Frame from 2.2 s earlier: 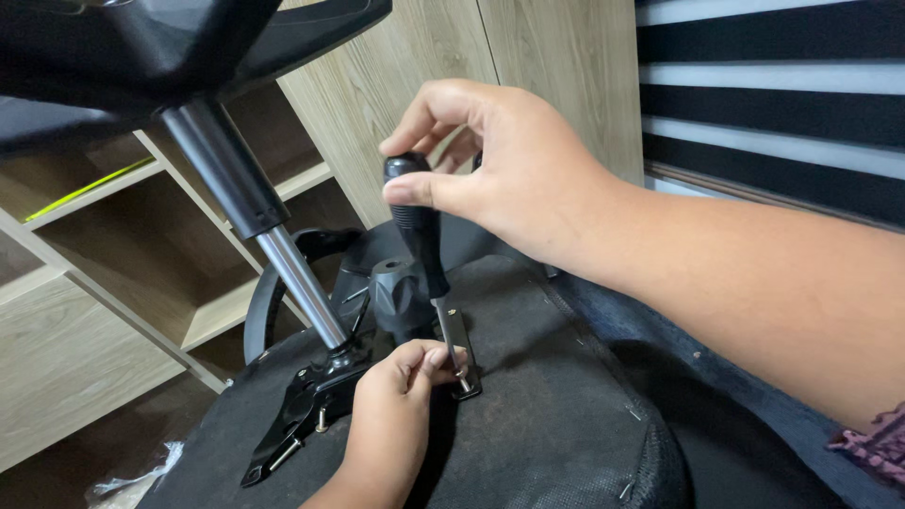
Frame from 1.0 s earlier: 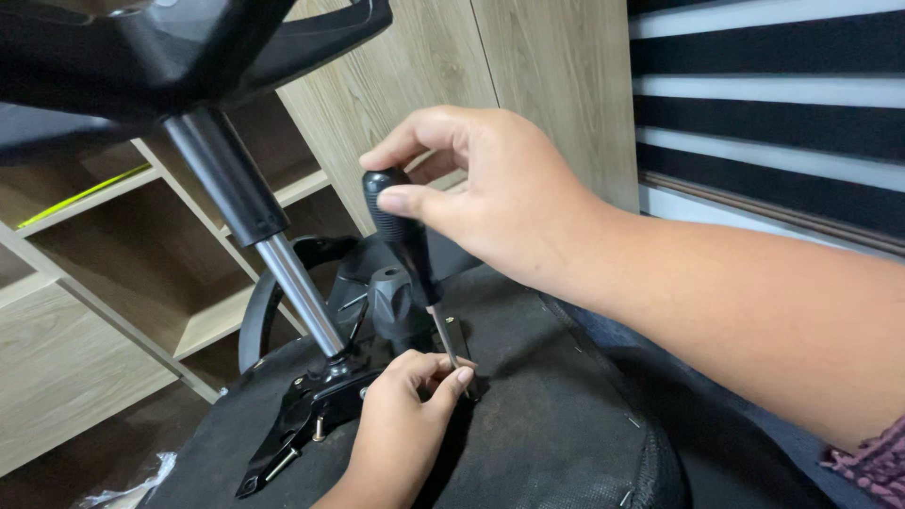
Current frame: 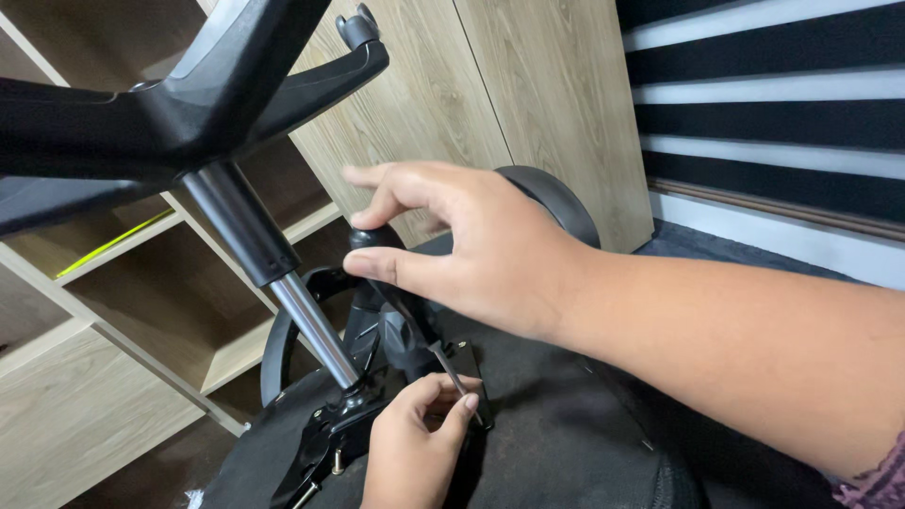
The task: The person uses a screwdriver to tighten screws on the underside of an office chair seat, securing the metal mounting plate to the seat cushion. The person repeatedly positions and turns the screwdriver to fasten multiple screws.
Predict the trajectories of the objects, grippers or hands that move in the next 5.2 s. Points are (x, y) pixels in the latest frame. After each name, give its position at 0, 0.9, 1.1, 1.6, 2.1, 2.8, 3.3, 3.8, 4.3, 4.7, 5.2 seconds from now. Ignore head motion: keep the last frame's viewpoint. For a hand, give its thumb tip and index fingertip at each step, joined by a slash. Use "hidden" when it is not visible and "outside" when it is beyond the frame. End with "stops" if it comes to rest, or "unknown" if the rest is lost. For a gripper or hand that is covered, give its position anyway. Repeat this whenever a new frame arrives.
black-handled screwdriver: (407, 308) (390, 315) (386, 320) (403, 304) (420, 305) (397, 320) (393, 315) (400, 304) (409, 301) (406, 308) (419, 304)
right hand: (368, 264)/(377, 234) (369, 318)/(325, 249) (385, 320)/(338, 257) (373, 270)/(344, 220) (376, 265)/(395, 241) (374, 290)/(335, 251) (365, 284)/(323, 239) (386, 306)/(330, 219) (373, 251)/(347, 224) (363, 247)/(353, 231) (366, 268)/(384, 237)

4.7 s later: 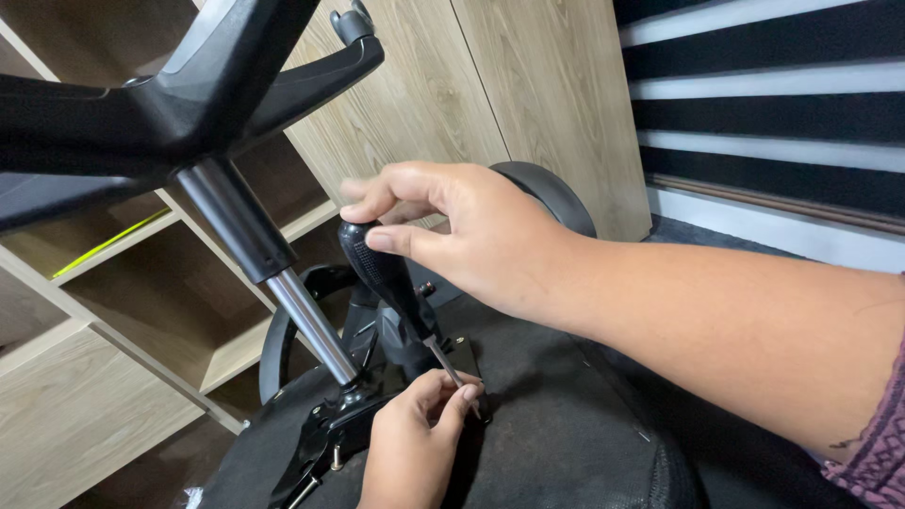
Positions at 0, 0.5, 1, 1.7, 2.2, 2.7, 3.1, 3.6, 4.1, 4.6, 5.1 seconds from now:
black-handled screwdriver: (404, 303) (418, 299) (433, 286) (420, 297) (415, 307) (411, 300) (417, 292) (419, 301) stops
left hand: (474, 388)/(474, 387) (475, 396)/(476, 377) (474, 409)/(472, 389) (468, 400)/(474, 382) (477, 393)/(481, 376) (478, 392)/(467, 392) (474, 391)/(467, 377) (473, 393)/(468, 382) (475, 391)/(466, 371) (474, 392)/(468, 380) (476, 399)/(470, 383)
right hand: (361, 242)/(350, 226) (364, 263)/(382, 231) (402, 234)/(407, 210) (393, 256)/(376, 216) (371, 265)/(378, 234) (371, 235)/(365, 225) (378, 226)/(377, 219) (374, 229)/(367, 220) (371, 244)/(372, 234) (370, 269)/(385, 245) (370, 259)/(365, 233)

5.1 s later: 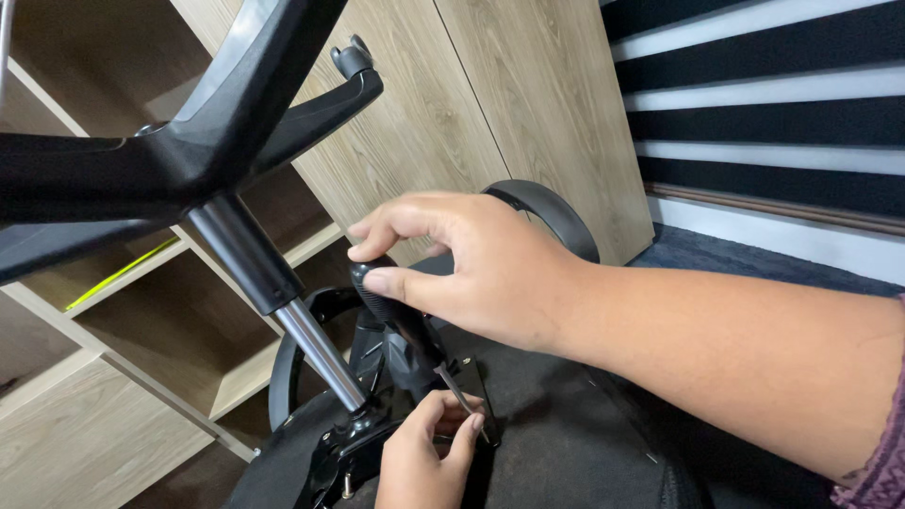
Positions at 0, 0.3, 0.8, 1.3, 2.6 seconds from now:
black-handled screwdriver: (417, 334) (434, 351) (430, 344) (465, 310) (512, 294)
right hand: (372, 291)/(366, 264) (372, 334)/(383, 290) (392, 334)/(375, 269) (434, 289)/(427, 230) (492, 268)/(493, 208)

